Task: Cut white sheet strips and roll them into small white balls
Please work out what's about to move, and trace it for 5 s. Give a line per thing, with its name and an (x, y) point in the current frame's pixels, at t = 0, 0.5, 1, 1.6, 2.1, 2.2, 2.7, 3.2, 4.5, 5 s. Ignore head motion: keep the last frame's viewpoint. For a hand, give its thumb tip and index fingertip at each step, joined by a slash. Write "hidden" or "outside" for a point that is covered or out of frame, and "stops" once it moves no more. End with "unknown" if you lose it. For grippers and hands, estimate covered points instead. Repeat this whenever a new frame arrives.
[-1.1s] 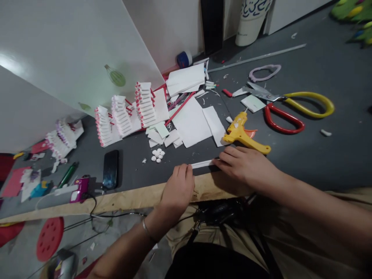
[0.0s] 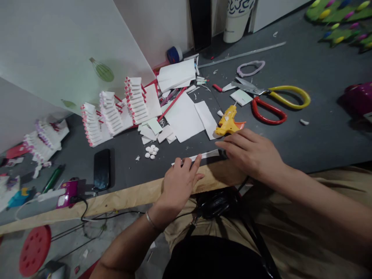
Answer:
left hand: (201, 176)/(200, 157) (200, 176)/(199, 156) (201, 176)/(200, 156) (204, 175)/(204, 154) (205, 175)/(203, 155) (204, 175)/(204, 155) (186, 160)/(186, 163) (186, 159)/(186, 161) (187, 161)/(193, 158) (187, 165)/(193, 161)
right hand: (225, 149)/(216, 146) (216, 150)/(213, 152) (216, 150)/(214, 154) (218, 153)/(212, 154) (214, 168)/(209, 153) (216, 169)/(213, 153) (218, 167)/(211, 155) (214, 148)/(216, 151) (212, 153)/(212, 156) (215, 156)/(210, 160)

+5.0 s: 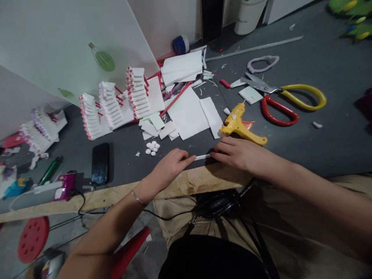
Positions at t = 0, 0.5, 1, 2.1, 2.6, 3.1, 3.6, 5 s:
white paper strip: (201, 157) (195, 160) (193, 161) (195, 161) (192, 162) (191, 162) (185, 167) (190, 158)
left hand: (189, 163)/(194, 160) (177, 166)/(185, 164) (177, 168)/(184, 165) (187, 174)/(189, 170) (205, 178)/(198, 160) (193, 175)/(197, 161) (188, 182)/(176, 169) (193, 160)/(192, 156)
right hand: (219, 156)/(212, 159) (219, 157)/(212, 161) (222, 158)/(210, 159) (221, 171)/(209, 158) (218, 172)/(208, 158) (197, 176)/(194, 159) (198, 183)/(200, 161) (212, 186)/(204, 167)

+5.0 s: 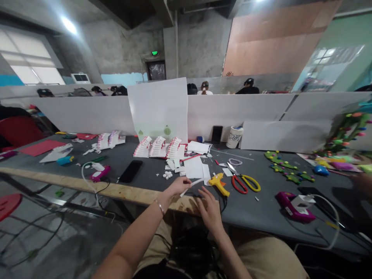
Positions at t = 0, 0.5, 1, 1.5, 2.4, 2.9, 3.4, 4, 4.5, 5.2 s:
white paper strip: (191, 185) (214, 181) (217, 173) (222, 168) (215, 174) (215, 173) (212, 173) (209, 169) (197, 159) (200, 162)
left hand: (193, 186)/(193, 185) (215, 185)/(210, 187) (220, 182)/(214, 187) (212, 185)/(209, 184) (203, 187)/(210, 186) (206, 189)/(209, 192) (203, 189)/(200, 189) (198, 184)/(202, 184) (191, 168)/(193, 170) (191, 169)/(192, 169)
right hand: (199, 198)/(197, 191) (214, 178)/(216, 186) (214, 174)/(218, 181) (217, 167)/(218, 174) (213, 171)/(214, 179) (211, 173)/(212, 179) (208, 175)/(210, 181) (203, 169)/(205, 177) (193, 158)/(196, 165) (196, 159)/(197, 166)

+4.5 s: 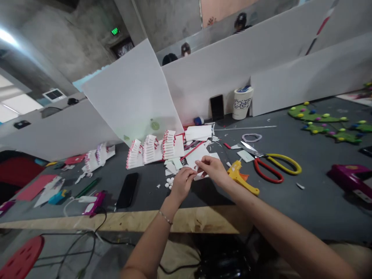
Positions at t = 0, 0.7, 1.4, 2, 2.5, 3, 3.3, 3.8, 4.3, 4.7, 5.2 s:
white paper strip: (200, 159) (204, 160) (212, 162) (213, 162) (208, 161) (197, 172) (196, 171) (196, 168) (195, 169) (196, 167) (197, 166)
left hand: (195, 174)/(198, 175) (196, 173)/(197, 173) (192, 169)/(196, 167) (194, 166)/(196, 167) (191, 164)/(190, 168) (196, 173)/(197, 176) (195, 171)/(194, 172) (194, 168)/(195, 167) stops
right hand: (194, 161)/(200, 166) (198, 160)/(202, 167) (197, 167)/(197, 169) (196, 165)/(197, 166) (211, 160)/(210, 146) (198, 175)/(194, 175) (197, 173)/(196, 177) (198, 171)/(198, 173) (198, 172)/(197, 175) (198, 170)/(198, 174) (198, 168)/(197, 171)

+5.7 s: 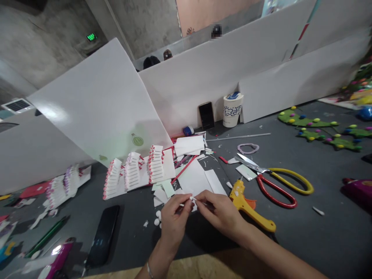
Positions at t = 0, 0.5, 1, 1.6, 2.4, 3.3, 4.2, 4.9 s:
left hand: (191, 202)/(194, 197) (191, 202)/(192, 199) (192, 201)/(195, 199) (193, 202)/(196, 197) (191, 200)/(193, 199) (193, 202)/(197, 196) (191, 199)/(193, 196) (192, 202)/(192, 205)

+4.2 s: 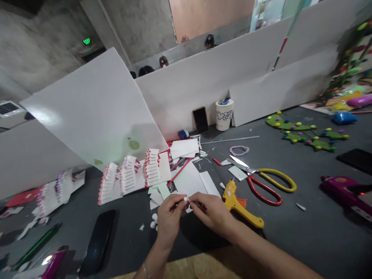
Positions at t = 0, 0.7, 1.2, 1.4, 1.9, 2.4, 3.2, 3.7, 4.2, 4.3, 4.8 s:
left hand: (186, 200)/(188, 198) (187, 203)/(187, 207) (187, 203)/(190, 199) (187, 203)/(193, 199) (189, 203)/(190, 199) (189, 203)/(189, 197) (188, 204)/(188, 208) (189, 204)/(192, 197) (189, 204)/(192, 201) (187, 203)/(190, 200) (189, 203)/(187, 202)

